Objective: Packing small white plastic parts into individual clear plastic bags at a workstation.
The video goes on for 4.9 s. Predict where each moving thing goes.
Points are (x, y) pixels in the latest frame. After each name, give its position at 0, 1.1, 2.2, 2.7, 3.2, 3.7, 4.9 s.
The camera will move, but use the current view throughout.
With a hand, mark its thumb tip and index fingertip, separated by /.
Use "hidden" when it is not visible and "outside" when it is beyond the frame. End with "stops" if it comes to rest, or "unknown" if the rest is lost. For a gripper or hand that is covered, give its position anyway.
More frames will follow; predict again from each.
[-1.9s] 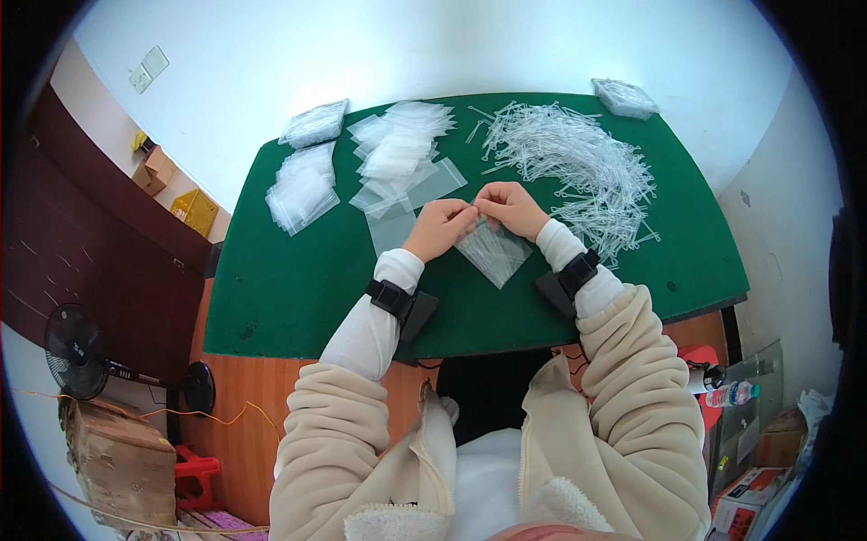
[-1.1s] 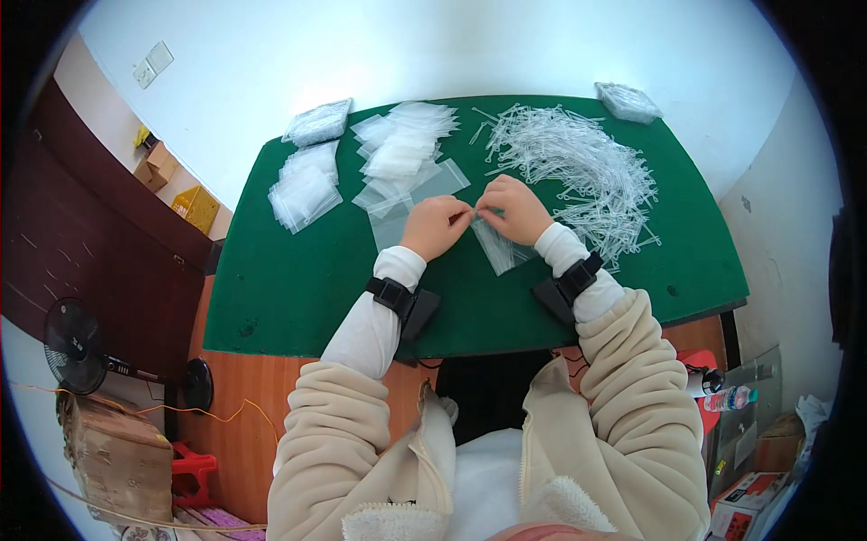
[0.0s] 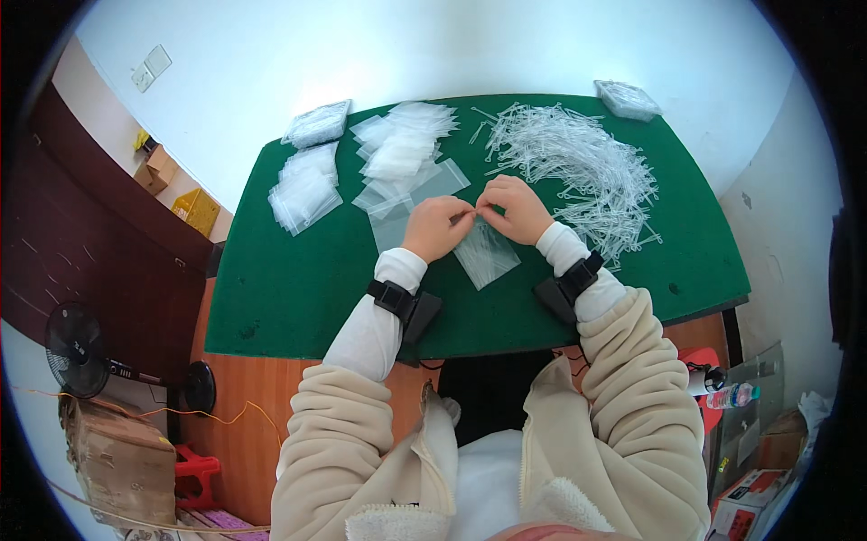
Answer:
clear zip bag containing white plastic parts: (486, 250) (498, 230) (489, 245) (491, 234) (499, 249) (503, 231) (471, 208)
left hand: (471, 216)/(469, 215) (465, 210)/(463, 209) (476, 215)/(474, 220) (466, 207)/(465, 215) (472, 216)/(471, 217) (468, 215)/(465, 218) (432, 201)/(434, 201)
right hand: (484, 211)/(486, 210) (500, 191)/(504, 193) (482, 200)/(483, 208) (489, 193)/(492, 201) (483, 215)/(486, 213) (500, 191)/(503, 194) (497, 191)/(499, 196)

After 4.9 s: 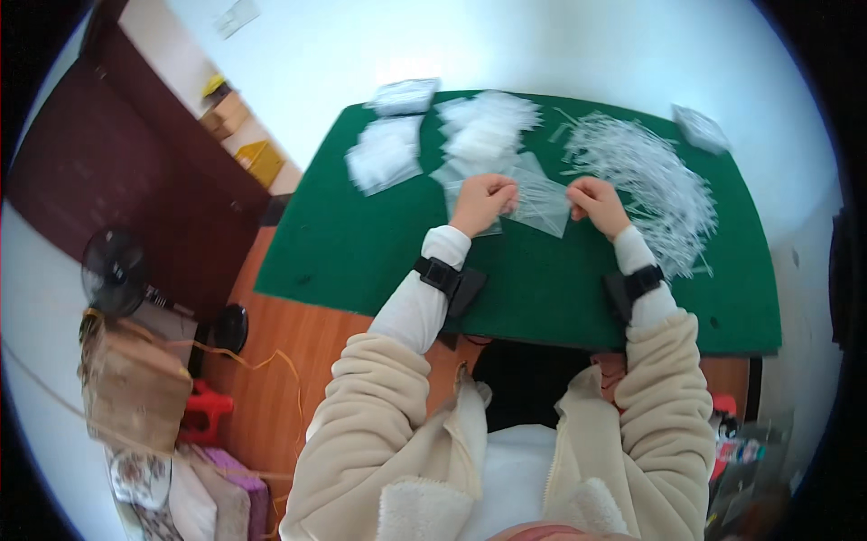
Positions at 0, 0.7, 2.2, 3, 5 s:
clear zip bag containing white plastic parts: (540, 203) (377, 170) stops
left hand: (506, 189)/(507, 190) (346, 166)/(337, 160) outside outside (549, 208)/(550, 206)

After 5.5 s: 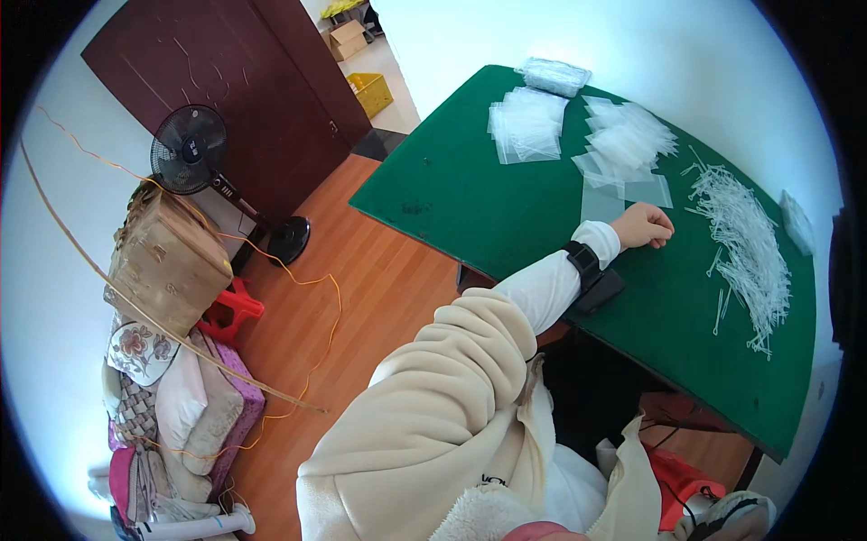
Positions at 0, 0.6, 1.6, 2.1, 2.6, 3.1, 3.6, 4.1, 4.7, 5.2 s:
left hand: (669, 235)/(670, 235) (666, 228)/(667, 229) (656, 230)/(657, 228) (646, 233)/(649, 228) (619, 268)/(632, 233) (610, 250)/(621, 200) (627, 219)/(606, 174) (615, 249)/(616, 208) (608, 238)/(609, 209) (606, 235)/(605, 206)

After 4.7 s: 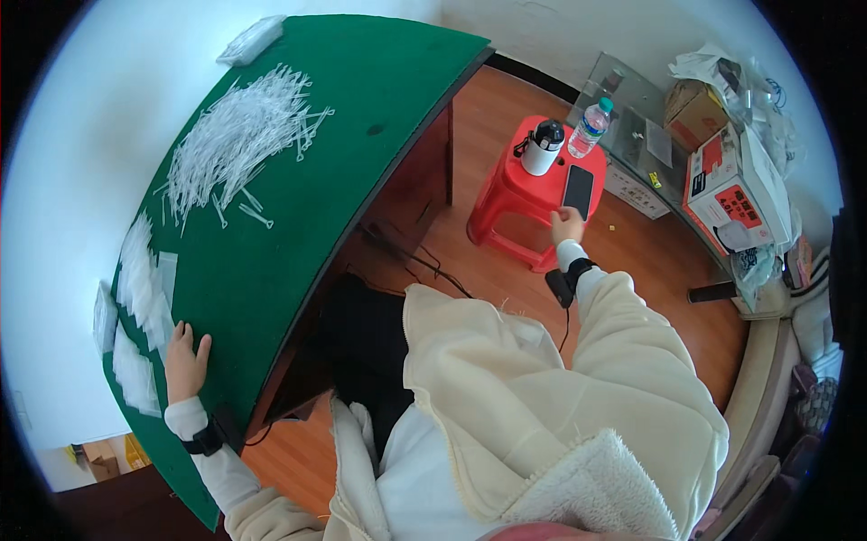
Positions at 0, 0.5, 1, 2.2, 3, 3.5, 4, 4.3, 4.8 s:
left hand: (204, 337)/(185, 326) (202, 338)/(183, 330) (200, 334)/(183, 331) (200, 334)/(182, 332) (194, 322)/(181, 327) (192, 291)/(182, 298) (194, 281)/(186, 284) (212, 276)/(189, 264) (211, 272)/(182, 267)
right hand: (550, 210)/(559, 210) (555, 194)/(589, 197) (565, 199)/(591, 197) (332, 264)/(310, 241) (332, 267)/(311, 241) (327, 244)/(291, 230) (254, 199)/(240, 195) (201, 193)/(194, 192) (178, 183)/(177, 174)

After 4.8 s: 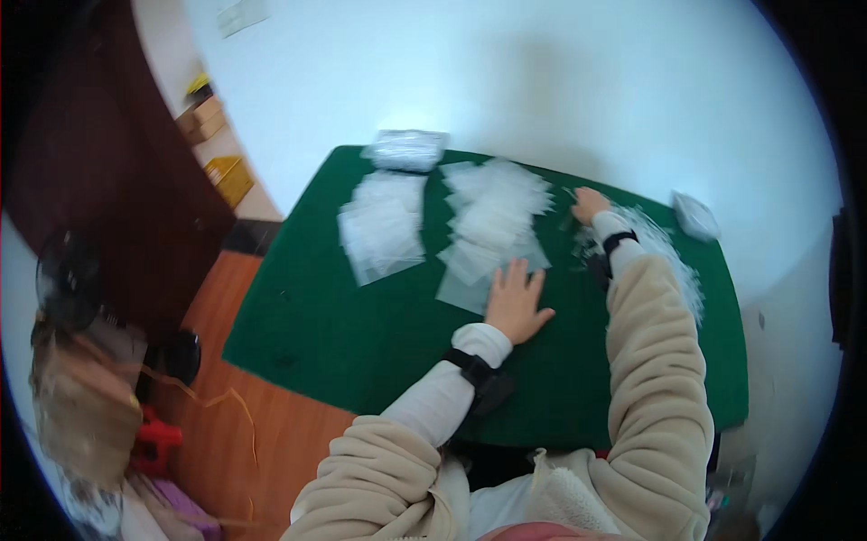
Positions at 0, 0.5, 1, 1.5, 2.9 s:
pile of thin white plastic parts: (650, 250) (650, 250) (646, 248) (643, 252) (636, 264)
left hand: (548, 310)/(538, 269) (555, 305)/(548, 278) (553, 302)/(548, 287) (550, 303)/(549, 285) (541, 304)/(540, 286)
right hand: (575, 206)/(579, 199) (577, 217)/(571, 211) (605, 240)/(604, 244) (603, 233)/(596, 235) (667, 238)/(669, 234)

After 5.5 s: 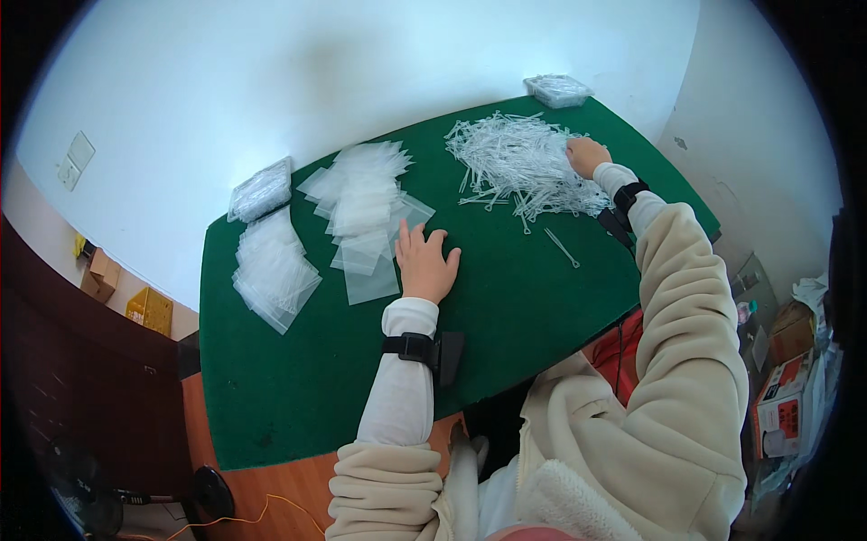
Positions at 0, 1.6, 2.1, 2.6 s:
right hand: (568, 149)/(573, 153) (555, 139)/(557, 143) (541, 152)/(540, 152) (560, 153)/(557, 152)

